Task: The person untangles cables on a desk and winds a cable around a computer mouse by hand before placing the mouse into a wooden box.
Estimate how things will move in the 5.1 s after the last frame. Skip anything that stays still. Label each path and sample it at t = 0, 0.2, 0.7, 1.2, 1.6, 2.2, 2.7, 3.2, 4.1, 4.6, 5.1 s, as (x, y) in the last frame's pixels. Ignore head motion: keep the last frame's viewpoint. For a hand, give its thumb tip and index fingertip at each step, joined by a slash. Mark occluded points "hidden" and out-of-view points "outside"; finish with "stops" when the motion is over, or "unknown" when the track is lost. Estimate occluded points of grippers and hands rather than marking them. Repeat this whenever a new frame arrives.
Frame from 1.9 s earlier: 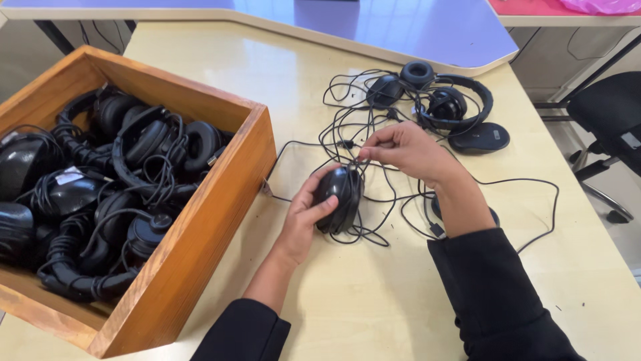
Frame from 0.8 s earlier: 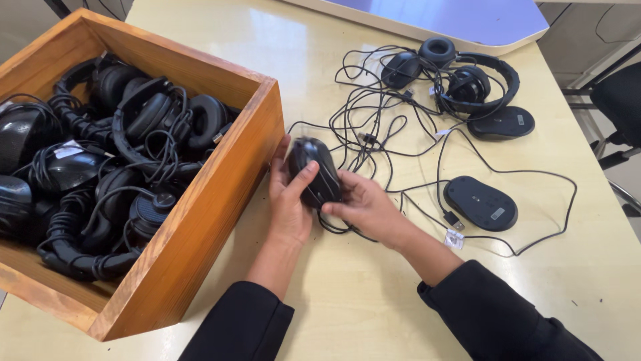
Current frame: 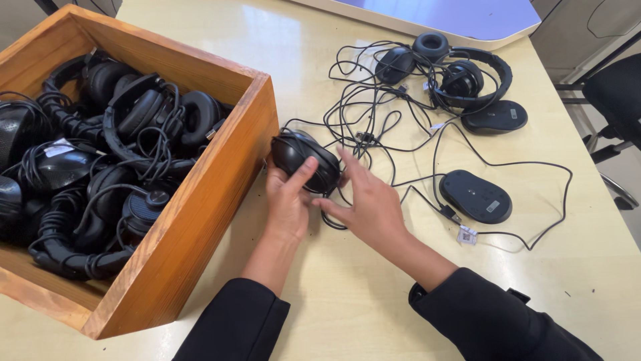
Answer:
glossy black wired mouse: (306, 162) (315, 161) (327, 160) (322, 172) (321, 178) (329, 166) (335, 155) (319, 168) (338, 179) (358, 209) (363, 205)
left hand: (311, 161)/(295, 145) (321, 176)/(304, 140) (334, 200)/(313, 133) (340, 200)/(321, 136) (339, 187)/(333, 154) (329, 183)/(328, 170) (336, 190)/(335, 163) (326, 169)/(316, 161) (343, 183)/(332, 156) (360, 231)/(365, 190) (361, 236)/(363, 184)
right hand: (319, 205)/(342, 151) (322, 198)/(340, 148) (354, 195)/(349, 159) (357, 199)/(338, 154) (357, 195)/(340, 161) (333, 196)/(342, 137) (341, 184)/(365, 126) (331, 199)/(331, 147) (374, 173)/(377, 165) (374, 174)/(369, 170) (366, 167)/(367, 160)

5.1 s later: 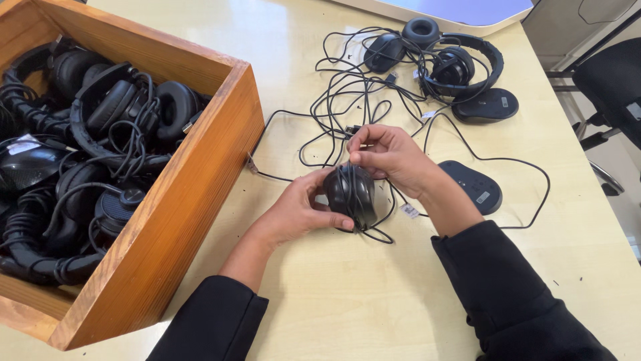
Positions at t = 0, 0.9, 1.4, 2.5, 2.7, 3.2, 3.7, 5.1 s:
glossy black wired mouse: (352, 198) (303, 144) (279, 135) (276, 136) (276, 138) (277, 137) (276, 136) (301, 151)
left hand: (349, 229)/(351, 175) (300, 153)/(291, 133) (284, 144)/(268, 129) (285, 145)/(264, 123) (285, 146)/(263, 124) (285, 146)/(263, 125) (285, 146)/(263, 125) (319, 164)/(289, 125)
right hand: (353, 157)/(355, 150) (337, 159)/(326, 160) (354, 159)/(339, 148) (332, 171)/(327, 153) (331, 169)/(325, 158) (336, 158)/(339, 144) (331, 167)/(328, 158) (333, 176)/(330, 175)

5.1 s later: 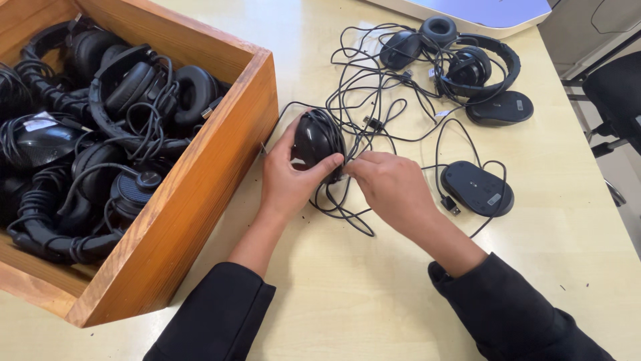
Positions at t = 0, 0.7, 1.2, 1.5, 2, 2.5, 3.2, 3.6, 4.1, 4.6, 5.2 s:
glossy black wired mouse: (319, 144) (335, 154) (374, 178) (394, 207) (383, 204) (360, 153) (305, 130) (348, 152) (348, 162) (353, 169) (336, 156)
left hand: (337, 159)/(309, 117) (359, 187)/(323, 119) (373, 210)/(376, 142) (389, 251)/(405, 171) (381, 245)/(391, 163) (369, 194)/(344, 112) (326, 138)/(291, 108) (370, 185)/(336, 114) (363, 202)/(341, 121) (363, 205)/(344, 122) (359, 188)/(329, 116)
right hand: (351, 171)/(348, 170) (358, 176)/(367, 161) (418, 188)/(416, 175) (418, 177)/(428, 165) (400, 163)/(405, 153) (390, 141)/(377, 120) (367, 191)/(362, 176) (379, 141)/(367, 114) (374, 152)/(359, 131) (370, 153)/(356, 131) (386, 180)/(384, 169)

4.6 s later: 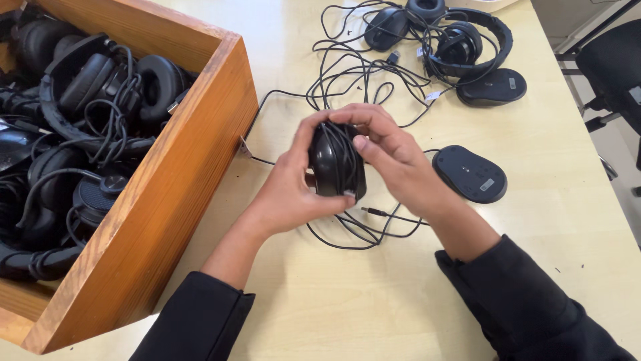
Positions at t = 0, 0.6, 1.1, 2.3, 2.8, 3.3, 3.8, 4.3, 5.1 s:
glossy black wired mouse: (338, 161) (320, 148) (356, 194) (341, 175) (318, 165) (274, 141) (277, 139) (332, 169) (346, 188)
left hand: (349, 199)/(327, 111) (345, 180)/(310, 105) (368, 242)/(376, 150) (331, 196)/(340, 129) (318, 179)/(303, 116) (278, 142)/(263, 114) (295, 133)/(248, 114) (338, 173)/(334, 123) (353, 211)/(351, 141)
right hand: (354, 144)/(339, 119) (372, 171)/(370, 160) (391, 190)/(383, 170) (363, 137)/(358, 132) (342, 168)/(326, 146) (347, 186)/(328, 160) (375, 204)/(338, 185) (348, 116)/(346, 105) (356, 127)/(355, 138)

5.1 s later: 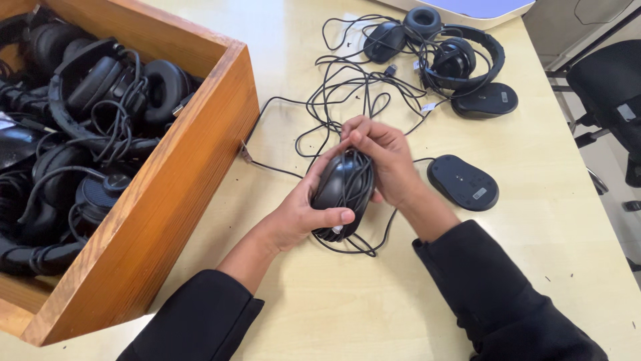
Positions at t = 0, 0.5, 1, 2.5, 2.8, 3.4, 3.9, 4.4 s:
glossy black wired mouse: (344, 194) (317, 167) (326, 152) (325, 165) (150, 134) outside outside outside
left hand: (350, 216)/(349, 147) (347, 183)/(301, 120) (340, 174)/(304, 123) (346, 188)/(319, 125) (273, 176)/(149, 66) outside (36, 155)/(4, 97) (21, 97)/outside
right hand: (355, 134)/(354, 144) (326, 154)/(318, 139) (337, 151)/(335, 118) (326, 158)/(339, 118) (210, 107)/(224, 52) outside outside outside

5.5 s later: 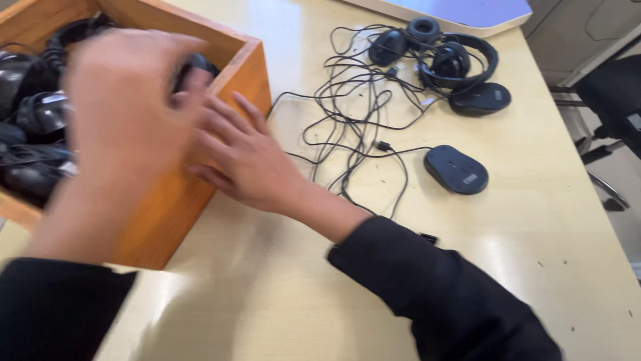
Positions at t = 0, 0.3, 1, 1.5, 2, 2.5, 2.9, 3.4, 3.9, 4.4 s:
loose black USB cable: (356, 158) (356, 158) (392, 170) (384, 154) (403, 165) (390, 150) (387, 160) (400, 154) (400, 163) (402, 159)
left hand: (194, 89)/(191, 65) (376, 173)/(373, 154) (368, 189)/(368, 183) (321, 126)/(325, 121) (385, 228)/(385, 207) (339, 157)/(339, 152) (342, 174)/(340, 172) (375, 183)/(379, 158) (380, 178)/(377, 155) (375, 179)/(379, 174)
right hand: (200, 171)/(195, 141) (330, 170)/(331, 137) (417, 168)/(427, 157) (411, 192)/(414, 186) (473, 150)/(460, 139) (431, 178)/(419, 174) (403, 192)/(396, 182) (406, 178)/(394, 168) (412, 172)/(411, 176) (422, 184)/(431, 148)

